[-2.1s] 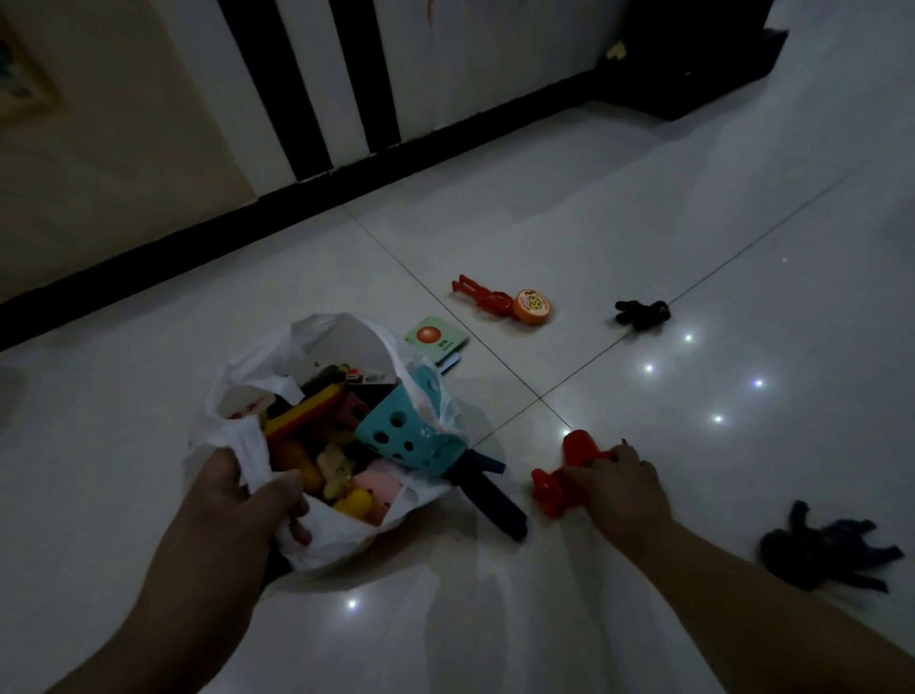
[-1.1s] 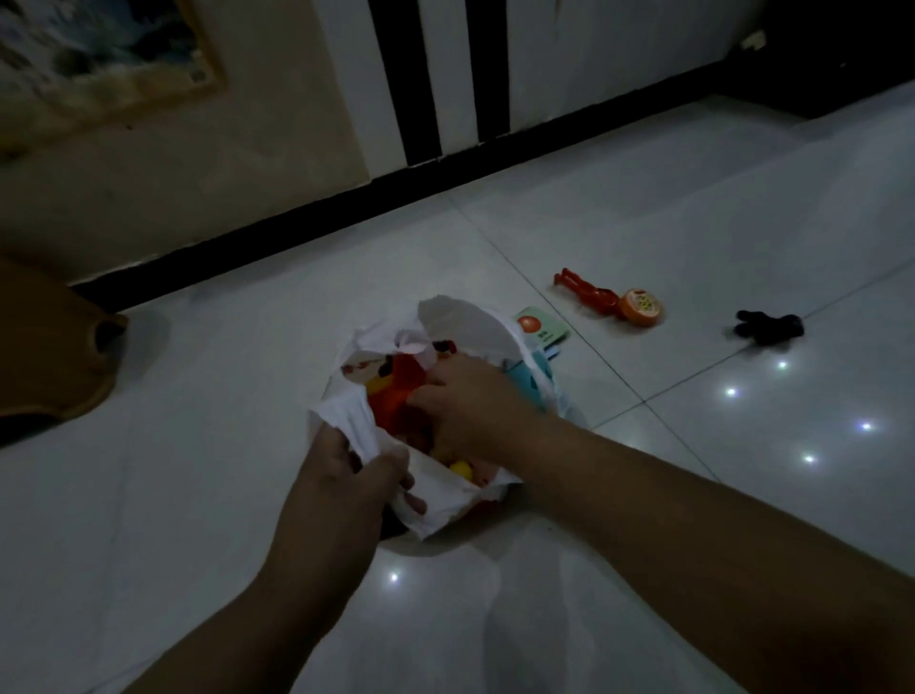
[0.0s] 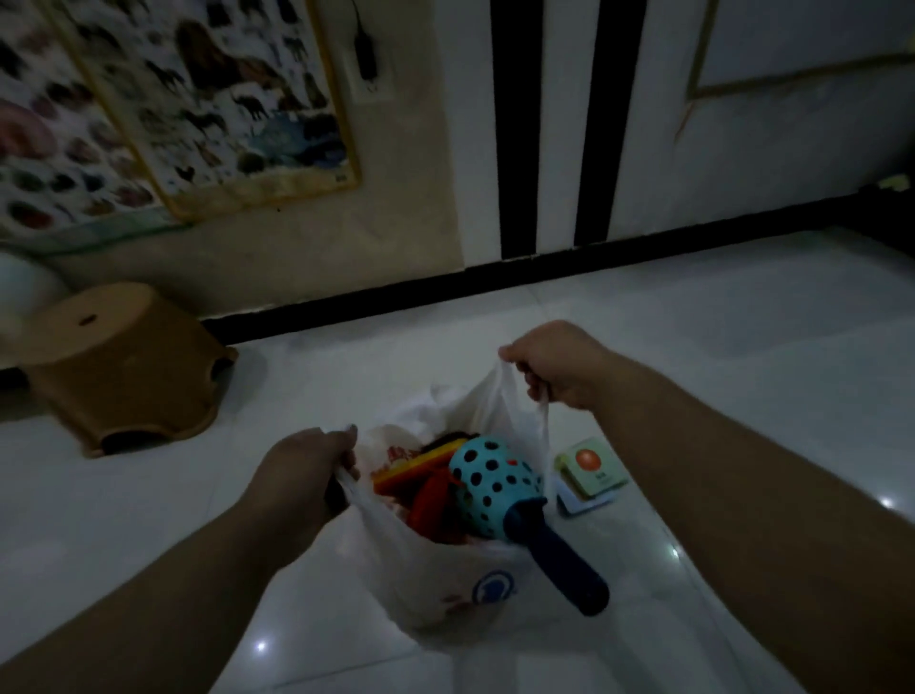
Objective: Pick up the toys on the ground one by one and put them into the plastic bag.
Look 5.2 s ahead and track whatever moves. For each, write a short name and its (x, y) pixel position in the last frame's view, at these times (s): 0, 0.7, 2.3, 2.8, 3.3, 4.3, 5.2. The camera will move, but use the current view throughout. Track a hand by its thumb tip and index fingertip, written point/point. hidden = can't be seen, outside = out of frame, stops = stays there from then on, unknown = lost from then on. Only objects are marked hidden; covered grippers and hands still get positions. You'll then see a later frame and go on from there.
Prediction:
white plastic bag: (446, 508) (518, 317) (546, 333) (541, 339) (527, 337) (529, 328) (561, 340)
chunky red plastic toy: (432, 504) (497, 323) (536, 337) (532, 344) (522, 344) (541, 353) (568, 363)
flash cards on a ring: (589, 472) (589, 472) (556, 490) (536, 504) (568, 355) (534, 354) (542, 357)
round orange toy: (708, 471) (708, 471) (708, 471) (708, 471) (708, 471) (708, 471) (689, 480)
left hand: (354, 431)/(357, 452) (479, 275)/(482, 284) (520, 323)/(537, 303) (511, 325)/(527, 302) (504, 321)/(516, 291) (532, 325)/(543, 307) (535, 329)/(555, 304)
right hand: (500, 355)/(514, 362) (581, 240)/(580, 228) (547, 475)/(574, 443) (538, 490)/(547, 485) (572, 348)/(575, 340) (686, 404)/(688, 387) (656, 475)/(730, 458)

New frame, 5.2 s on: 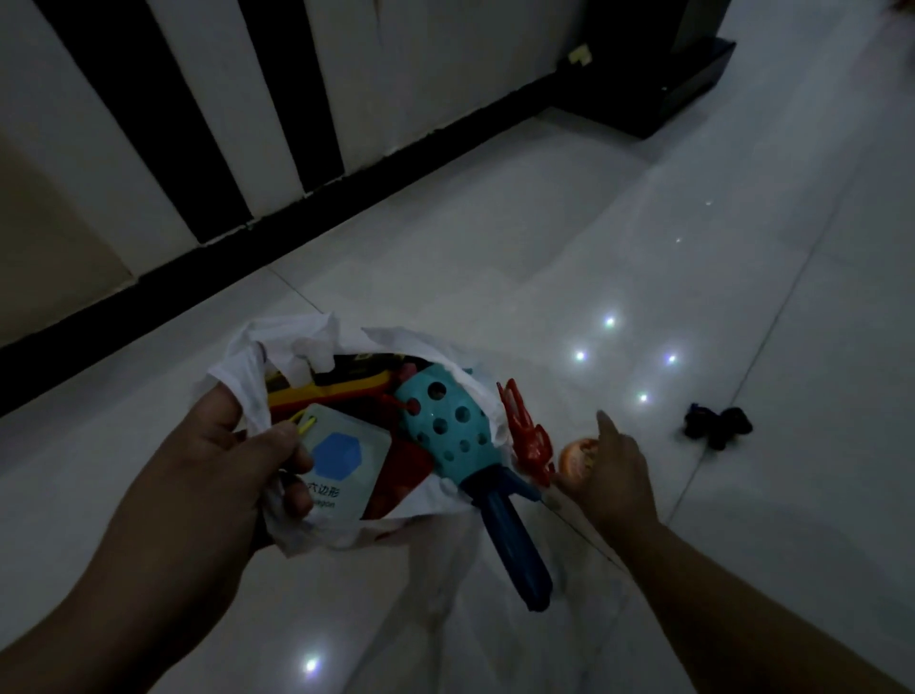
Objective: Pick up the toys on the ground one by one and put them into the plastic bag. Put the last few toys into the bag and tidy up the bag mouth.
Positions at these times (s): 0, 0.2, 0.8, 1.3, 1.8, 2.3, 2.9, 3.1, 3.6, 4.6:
white plastic bag: (365, 429) (367, 428) (365, 428) (318, 447) (281, 469) (329, 444) (590, 364) (642, 365) (655, 377) (697, 379)
chunky red plastic toy: (400, 475) (405, 465) (400, 469) (364, 489) (330, 518) hidden hidden hidden hidden hidden
flash cards on a ring: (340, 464) (342, 461) (338, 463) (304, 478) (275, 512) (266, 442) (542, 348) (606, 348) (619, 355) (662, 370)
slim red action figure: (528, 434) (516, 410) (554, 409) (260, 387) (246, 443) (214, 500) (597, 359) (679, 358) (678, 384) (715, 397)
round orange toy: (578, 461) (525, 438) (568, 442) (337, 395) (279, 438) (274, 551) (755, 414) (858, 408) (833, 443) (862, 436)
small black toy animal: (716, 425) (716, 425) (716, 425) (716, 425) (716, 425) (716, 425) (716, 425) (716, 425) (716, 425) (750, 447)
left hand: (297, 415)/(314, 371) (292, 413)/(307, 371) (290, 415)/(301, 366) (257, 443)/(238, 363) (220, 452)/(227, 401) (199, 425)/(215, 395) (477, 236)/(484, 228) (545, 254)/(546, 252) (582, 239)/(563, 232) (617, 254)/(581, 221)
right hand: (545, 477)/(605, 413) (505, 457)/(547, 394) (539, 453)/(559, 430) (405, 439)/(374, 356) (308, 438)/(287, 346) (498, 294)/(515, 315) (704, 186)/(694, 151) (768, 220)/(738, 211) outside (718, 459)/(711, 442)

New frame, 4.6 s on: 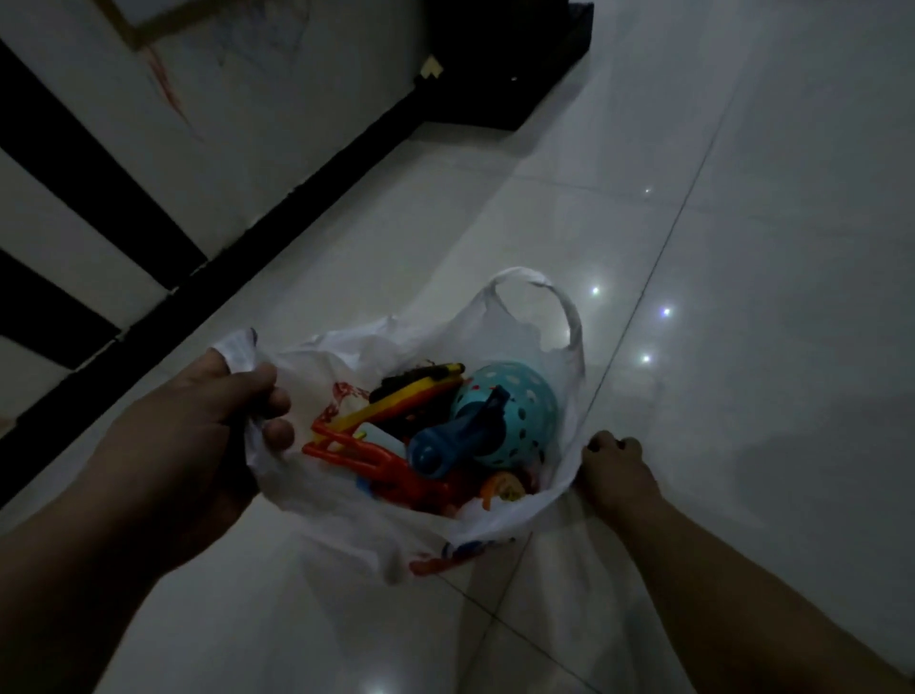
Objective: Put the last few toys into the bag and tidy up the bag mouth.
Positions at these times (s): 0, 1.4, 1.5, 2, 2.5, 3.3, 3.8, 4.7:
white plastic bag: (422, 436) (511, 414) (577, 396) (797, 406) (815, 426) (789, 441) (777, 418) (392, 523)
flash cards on a ring: (379, 439) (451, 403) (527, 382) (721, 399) (739, 418) (722, 406) hidden hidden
slim red action figure: (389, 472) (476, 441) (539, 421) (725, 432) (749, 448) (745, 453) (726, 457) (402, 516)
round orange toy: (502, 491) (586, 476) (669, 463) (868, 519) (892, 543) (874, 532) (855, 507) (507, 540)
large dark toy figure: outside outside outside outside outside outside (814, 390) (248, 525)
left hand: (262, 358)/(256, 321) (376, 293)/(386, 267) (452, 288)/(470, 269) (686, 346)/(700, 293) (692, 381)/(734, 324) (666, 350)/(697, 295) (675, 332)/(658, 271) (172, 319)/(215, 332)
right hand: (570, 468)/(571, 447) (691, 221)/(699, 223) (793, 203)/(797, 195) outside outside (821, 372)/(762, 305) outside (506, 166)/(498, 188)

